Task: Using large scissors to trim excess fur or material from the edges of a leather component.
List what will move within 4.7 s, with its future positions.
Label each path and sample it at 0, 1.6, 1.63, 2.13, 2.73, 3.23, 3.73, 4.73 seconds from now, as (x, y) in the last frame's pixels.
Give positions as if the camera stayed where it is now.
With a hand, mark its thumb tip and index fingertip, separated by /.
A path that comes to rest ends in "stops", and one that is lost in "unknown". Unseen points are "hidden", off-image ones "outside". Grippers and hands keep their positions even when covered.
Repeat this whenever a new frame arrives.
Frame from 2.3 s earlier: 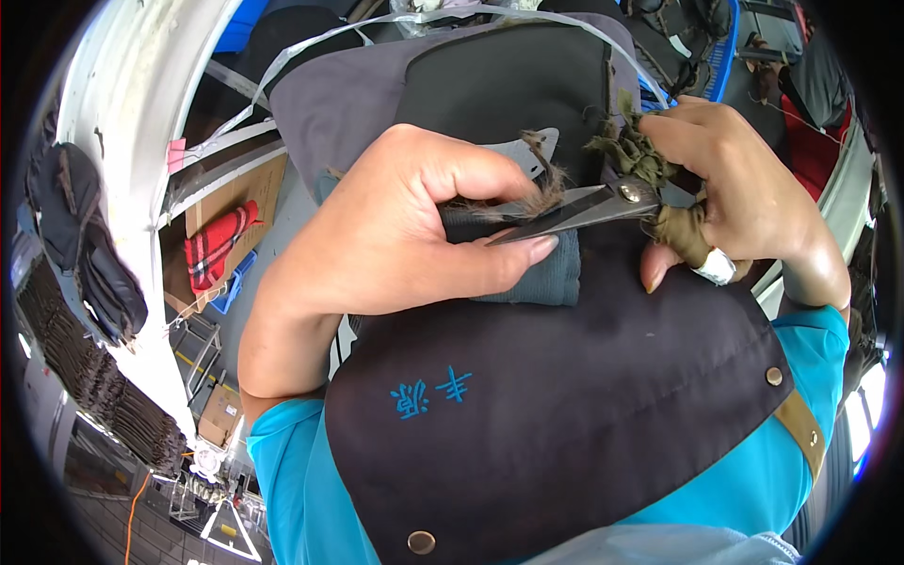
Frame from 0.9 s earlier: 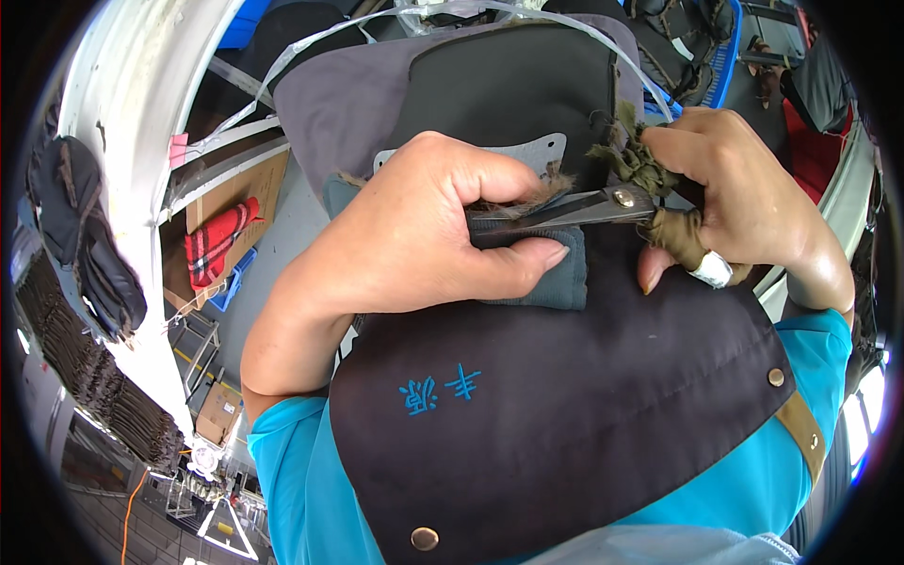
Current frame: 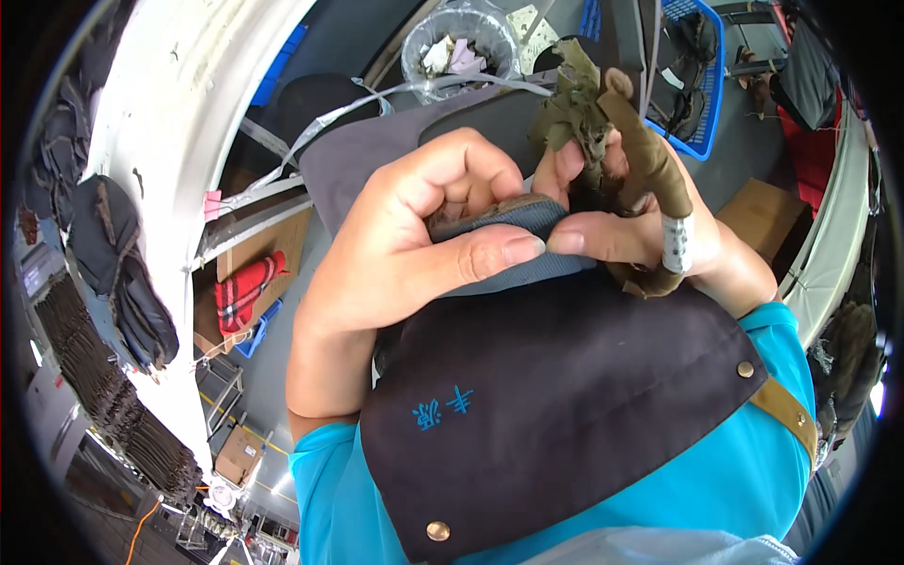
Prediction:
large scissors with cloth-wrapped handles: (616, 88) (640, 225) (640, 224) (644, 223) (675, 159) (652, 125) (711, 123) (631, 209)
blue-gray fur-lined leather piece: (511, 243) (521, 270) (521, 271) (519, 267) (528, 265) (536, 254) (496, 250) (481, 266)
left hand: (523, 252)/(506, 205) (522, 276)/(522, 245) (522, 275)/(522, 244) (526, 269)/(523, 244) (525, 271)/(523, 242) (545, 243)/(533, 229) (520, 271)/(553, 285) (517, 267)/(518, 237)
right hand: (554, 261)/(559, 171) (644, 256)/(696, 197) (645, 257)/(697, 198) (659, 244)/(705, 196) (686, 296)/(694, 201) (576, 279)/(572, 191) (571, 230)/(587, 185) (633, 248)/(650, 182)

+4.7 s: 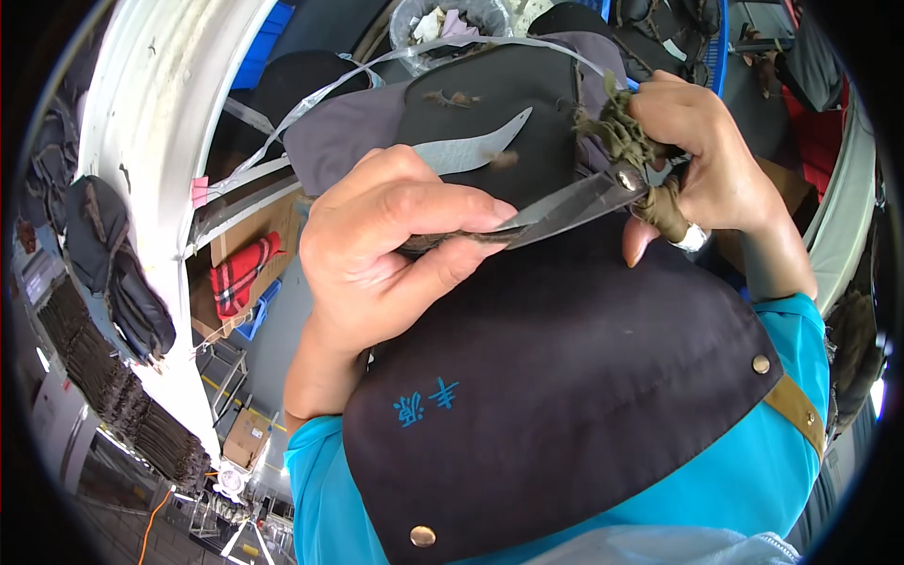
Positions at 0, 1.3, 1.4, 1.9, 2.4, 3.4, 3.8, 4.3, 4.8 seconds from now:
large scissors with cloth-wrapped handles: (626, 179) (623, 189) (621, 189) (620, 195) (610, 82) (750, 41) (667, 19) (570, 48) (634, 65)
blue-gray fur-lined leather piece: (452, 243) (441, 253) (441, 252) (443, 252) (521, 209) (435, 73) (585, 197) (550, 237) (543, 240)
left hand: (494, 243)/(491, 211) (489, 267)/(487, 228) (487, 269)/(485, 230) (489, 266)/(487, 230) (512, 204)/(502, 165) (245, 119)/(230, 82) (533, 186)/(502, 178) (514, 217)/(508, 187) (510, 219)/(506, 200)
right hand: (629, 222)/(646, 150) (623, 203)/(681, 146) (625, 196)/(667, 139) (638, 196)/(651, 135) (571, 251)/(558, 138) (726, 95)/(690, 23) (652, 175)/(594, 85) (566, 213)/(506, 108) (633, 220)/(588, 135)

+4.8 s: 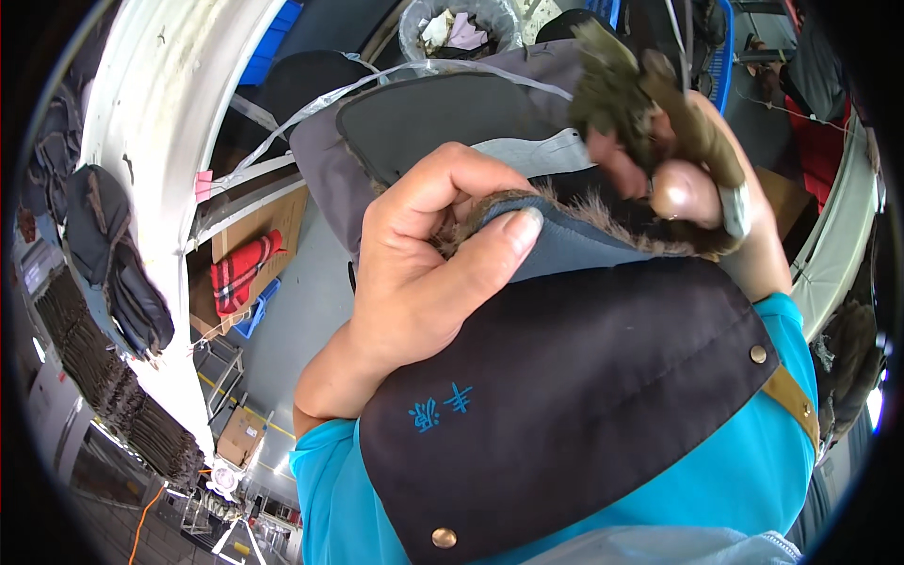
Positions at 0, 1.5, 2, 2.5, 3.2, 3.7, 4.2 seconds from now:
large scissors with cloth-wrapped handles: (653, 78) (650, 205) (650, 202) (650, 201) (649, 207) stops
blue-gray fur-lined leather piece: (562, 244) (553, 245) (556, 238) (565, 235) (539, 234) stops
left hand: (530, 222)/(527, 203) (517, 244)/(502, 199) (522, 233)/(508, 196) (525, 229)/(511, 191) (547, 266)/(526, 195) (538, 252)/(517, 188) (539, 254)/(518, 191)
right hand: (648, 227)/(605, 143) (652, 272)/(679, 173) (650, 254)/(685, 178) (664, 225)/(693, 185) (647, 274)/(677, 164) (652, 282)/(681, 171) (661, 269)/(683, 169)

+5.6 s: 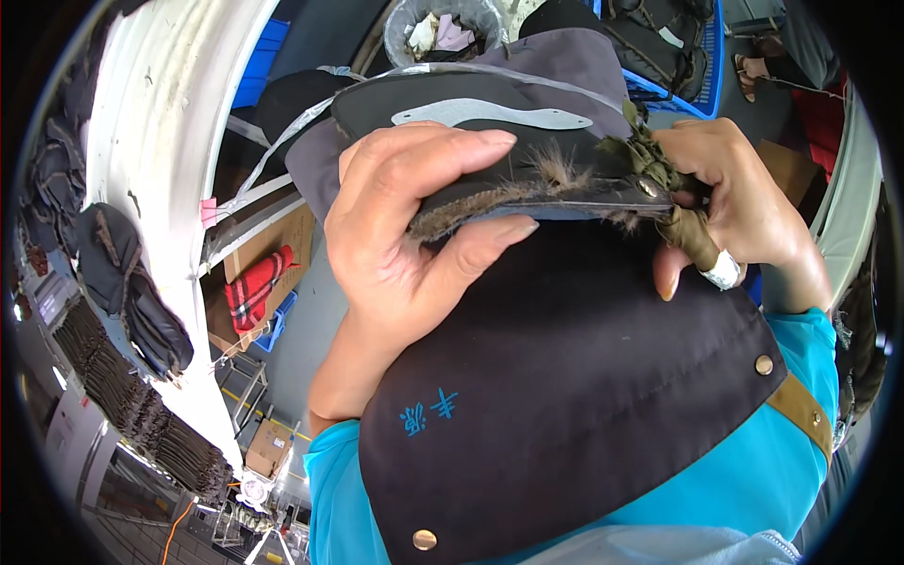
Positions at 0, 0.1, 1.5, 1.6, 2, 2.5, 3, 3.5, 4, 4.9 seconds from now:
large scissors with cloth-wrapped handles: (647, 189) (644, 184) (630, 185) (630, 183) (624, 170) (628, 149) (627, 148) (631, 142) (636, 144) (652, 141)
blue-gray fur-lined leather piece: (530, 206) (540, 201) (564, 210) (570, 203) (565, 187) (578, 171) (582, 173) (586, 174) (590, 178) (587, 191)
left hand: (531, 217)/(491, 150) (526, 215)/(488, 156) (540, 186)/(521, 148) (547, 189)/(515, 133) (543, 174)/(500, 129) (547, 108)/(534, 93) unknown
right hand: (657, 247)/(662, 187) (649, 241)/(656, 184) (625, 228)/(636, 203) (628, 227)/(631, 204) (623, 262)/(625, 206) (624, 269)/(629, 186) (614, 251)/(616, 178) (620, 236)/(627, 183) (626, 238)/(617, 151) (637, 214)/(658, 166)

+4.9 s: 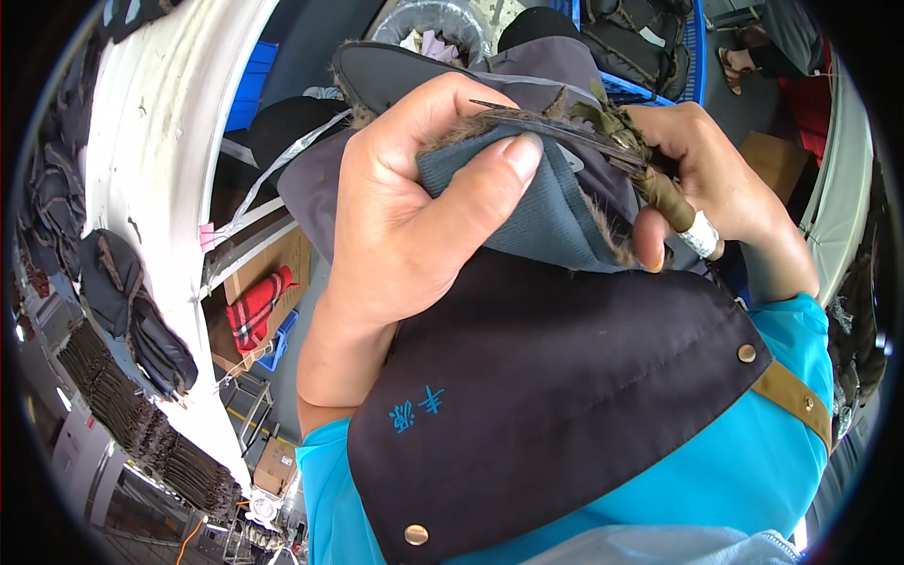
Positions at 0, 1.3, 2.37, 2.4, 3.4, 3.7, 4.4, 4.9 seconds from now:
large scissors with cloth-wrapped handles: (621, 148) (638, 146) (638, 137) (638, 137) (646, 140) (633, 152) stops
blue-gray fur-lined leather piece: (541, 209) (556, 217) (560, 239) (560, 240) (562, 246) stops
left hand: (523, 144)/(527, 136) (519, 135)/(519, 156) (536, 186)/(536, 171) (534, 186)/(534, 176) (535, 201)/(530, 197) (548, 222)/(546, 208) (542, 218)/(544, 193) (546, 218)/(541, 198)
right hand: (609, 222)/(629, 172) (639, 243)/(620, 155) (650, 194)/(645, 81) (651, 199)/(642, 90) (659, 187)/(669, 113) (650, 207)/(644, 100) (670, 191)/(689, 115) (680, 183)/(690, 120)

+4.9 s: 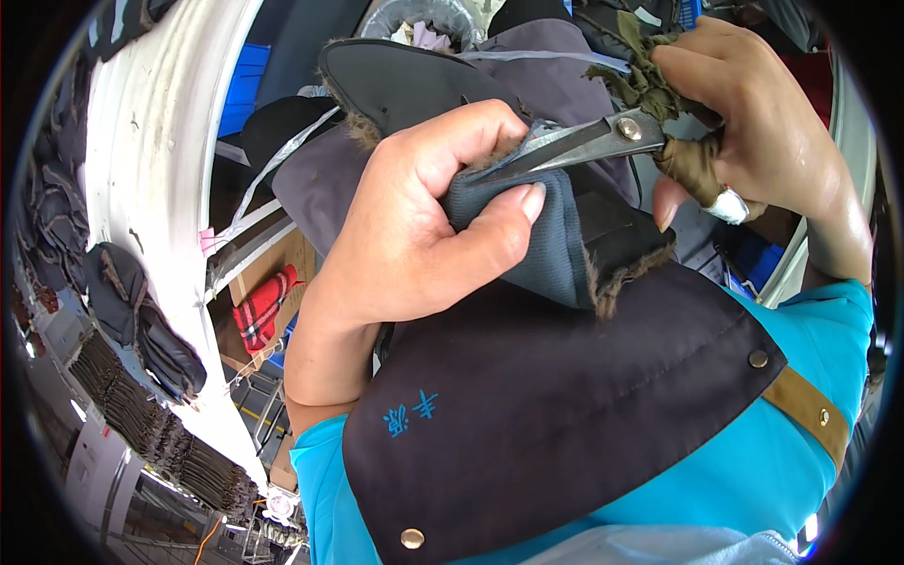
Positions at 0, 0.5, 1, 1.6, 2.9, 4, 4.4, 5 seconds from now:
large scissors with cloth-wrapped handles: (629, 130) (615, 134) (616, 135) (645, 73) (632, 137) (656, 133) (660, 134) (641, 134)
blue-gray fur-lined leather piece: (551, 237) (560, 235) (560, 235) (551, 222) (523, 221) (549, 229) (558, 227) (569, 226)
left hand: (527, 203)/(522, 182) (541, 207)/(537, 194) (543, 207)/(532, 196) (521, 193)/(522, 167) (491, 193)/(484, 164) (524, 199)/(517, 181) (531, 197)/(523, 180) (527, 197)/(523, 172)
right hand: (677, 161)/(683, 92) (676, 158)/(675, 84) (676, 159)/(684, 95) (651, 192)/(661, 110) (659, 252)/(649, 137) (675, 160)/(709, 79) (693, 150)/(698, 59) (678, 146)/(684, 78)

